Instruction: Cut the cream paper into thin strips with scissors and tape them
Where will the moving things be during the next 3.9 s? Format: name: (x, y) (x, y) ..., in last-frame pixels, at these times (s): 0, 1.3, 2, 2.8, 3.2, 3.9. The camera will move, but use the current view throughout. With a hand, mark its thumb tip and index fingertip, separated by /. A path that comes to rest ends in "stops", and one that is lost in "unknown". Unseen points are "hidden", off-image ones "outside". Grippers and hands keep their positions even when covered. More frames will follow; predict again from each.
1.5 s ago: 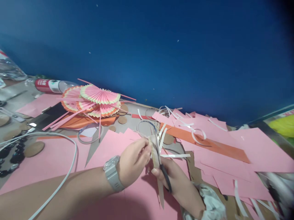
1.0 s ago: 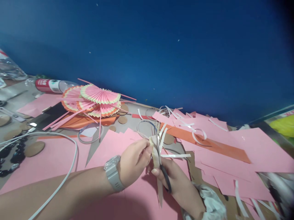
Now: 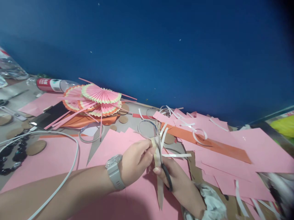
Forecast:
cream paper strip: (158, 169) (159, 174) (159, 176) stops

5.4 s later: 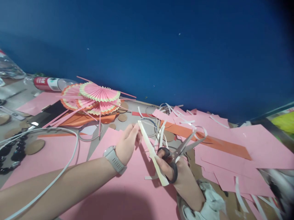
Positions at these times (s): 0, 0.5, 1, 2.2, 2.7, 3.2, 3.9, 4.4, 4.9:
black-handled scissors: (177, 153) (180, 155) (177, 149) (220, 164) (182, 156) (208, 165) (259, 183) (255, 185) (226, 180)
cream paper strip: (153, 153) (155, 147) (152, 138) (149, 134) (147, 130) (153, 138) (182, 152) (179, 151) (165, 153)
left hand: (139, 126)/(141, 137) (152, 139)/(153, 149) (153, 140)/(153, 149) (152, 135)/(155, 144) (156, 139)/(155, 141) (140, 125)/(144, 131) (149, 132)/(153, 140) (148, 131)/(151, 138) (146, 139)/(142, 144)
right hand: (158, 154)/(156, 162) (156, 154)/(160, 163) (163, 152)/(159, 154) (179, 147)/(182, 141) (163, 151)/(165, 153) unknown

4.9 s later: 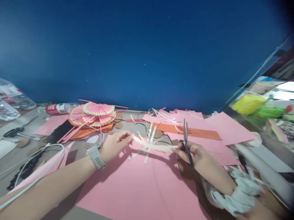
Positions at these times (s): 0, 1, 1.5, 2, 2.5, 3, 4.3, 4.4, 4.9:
black-handled scissors: (184, 149) (144, 147) (94, 152) (165, 157) (183, 151) (182, 147) (179, 148) stops
cream paper strip: (155, 147) (147, 158) (144, 164) stops
thin roll of white tape: (139, 128) (139, 128) (139, 128) (139, 128) (139, 128) (123, 127) (130, 166) (131, 164) (131, 163)
left hand: (134, 134)/(132, 139) (107, 74)/(116, 77) (77, 65)/(75, 63) (116, 147)/(120, 144) (135, 136)/(134, 136) (119, 132)/(118, 135) (135, 184)/(145, 168) (134, 179)/(145, 168) (134, 177)/(145, 168)

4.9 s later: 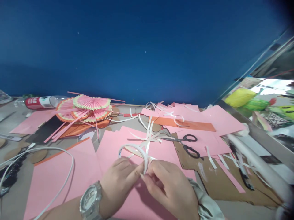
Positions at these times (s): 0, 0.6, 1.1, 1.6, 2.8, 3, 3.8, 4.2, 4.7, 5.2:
cream paper strip: (150, 159) (150, 159) (139, 177) hidden (148, 176) stops
thin roll of white tape: (133, 160) (123, 152) (118, 148) (145, 168) (170, 167) (164, 162) (162, 159) stops
left hand: (137, 174)/(149, 164) (129, 166)/(136, 151) (126, 161)/(130, 148) (146, 196)/(160, 172) (142, 195)/(139, 206) (140, 185)/(137, 194) (141, 190)/(145, 183) (139, 188)/(141, 192) (138, 189)/(144, 188) (138, 187)/(142, 189)
right hand: (147, 173)/(153, 183) (155, 196)/(155, 203) (157, 170)/(156, 172) (142, 202)/(136, 186) (180, 179)/(168, 179) (171, 175)/(165, 175) (151, 183)/(146, 187) (151, 183)/(147, 187) (152, 182)/(146, 187) (151, 182)/(148, 191)

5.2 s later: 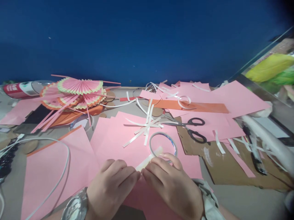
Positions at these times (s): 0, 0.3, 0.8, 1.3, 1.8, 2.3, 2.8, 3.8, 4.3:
cream paper strip: (146, 163) (146, 163) (137, 169) (135, 168) (132, 167) (147, 150) stops
left hand: (133, 177)/(139, 177) (129, 173)/(137, 175) (123, 161)/(124, 172) (106, 214)/(124, 183) (114, 211)/(128, 175) (112, 215)/(120, 177) (111, 219)/(119, 181) (110, 218)/(119, 180) (109, 218)/(119, 179)
right hand: (149, 170)/(146, 179) (150, 166)/(147, 177) (146, 162)/(144, 168) (146, 164)/(142, 168) (138, 161)/(136, 166) (131, 167)/(130, 177) (133, 169)/(128, 175) (133, 170)/(131, 176) (132, 170)/(128, 176)

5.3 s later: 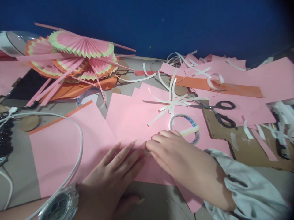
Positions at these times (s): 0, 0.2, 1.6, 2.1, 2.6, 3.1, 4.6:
cream paper strip: (185, 133) (185, 133) (185, 133) (185, 133) (185, 133) (168, 139) (170, 139)
left hand: (142, 197)/(146, 160) (141, 195)/(146, 159) (148, 194)/(147, 154) (145, 179)/(148, 156) (139, 168)/(145, 157) (142, 163)/(144, 165) (142, 170)/(144, 169)

